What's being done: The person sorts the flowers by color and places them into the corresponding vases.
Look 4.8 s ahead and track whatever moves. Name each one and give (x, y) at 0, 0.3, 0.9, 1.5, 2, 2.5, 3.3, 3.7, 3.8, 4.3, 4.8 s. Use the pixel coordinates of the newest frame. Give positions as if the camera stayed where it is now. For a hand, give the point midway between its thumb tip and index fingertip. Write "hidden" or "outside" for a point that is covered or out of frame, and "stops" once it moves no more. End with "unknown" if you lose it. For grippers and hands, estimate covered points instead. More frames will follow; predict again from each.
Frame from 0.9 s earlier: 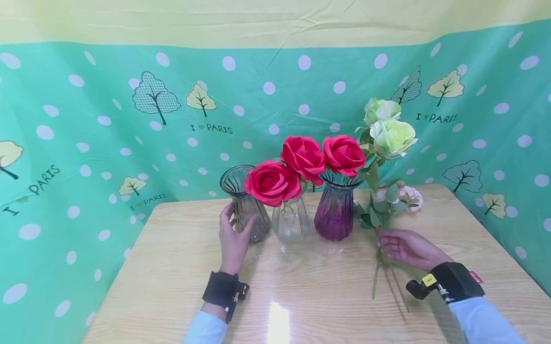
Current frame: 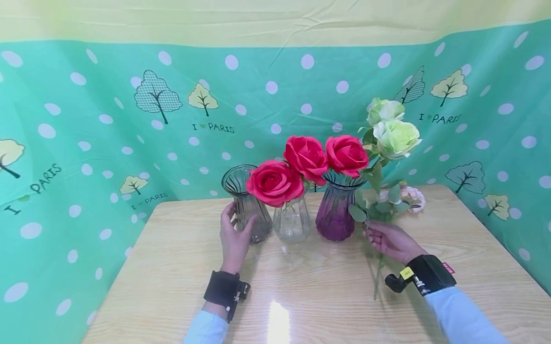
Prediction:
peach rose with leafy stem: (372, 218) (369, 217) (379, 208) (375, 208) (358, 213) (328, 210) (298, 195) (281, 219) (276, 226) (270, 224) (235, 220)
left hand: (241, 209) (241, 209) (240, 209) (241, 209) (240, 209) (240, 209) (237, 212) (241, 210) (239, 210) (240, 210) (238, 221)
right hand: (366, 227) (365, 230) (357, 213) (343, 202) (307, 211) (283, 202) (260, 194) unknown

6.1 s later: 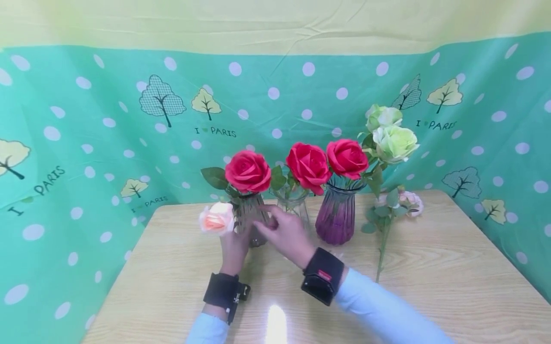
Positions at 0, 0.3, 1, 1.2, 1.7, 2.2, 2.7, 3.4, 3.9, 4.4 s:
pink peony spray with leafy stem: (388, 216) (388, 216) (388, 216) (388, 216) (385, 214) (381, 217) (377, 219) (376, 217) (386, 208) (399, 208)
right hand: (253, 216) (312, 223) (401, 226) (396, 228) (385, 229) (380, 233) (379, 238) (370, 234) (369, 219) (364, 213)

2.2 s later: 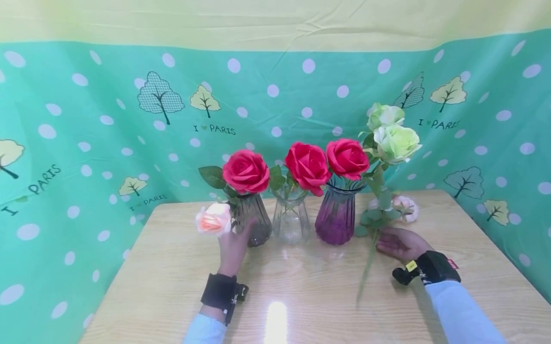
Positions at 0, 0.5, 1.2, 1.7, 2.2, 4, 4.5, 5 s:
pink peony spray with leafy stem: (381, 219) (377, 221) (377, 219) (386, 211) (399, 215) (330, 211) (309, 199) (296, 191)
right hand: (380, 233) (379, 239) (370, 234) (369, 219) (364, 214) (301, 196) unknown

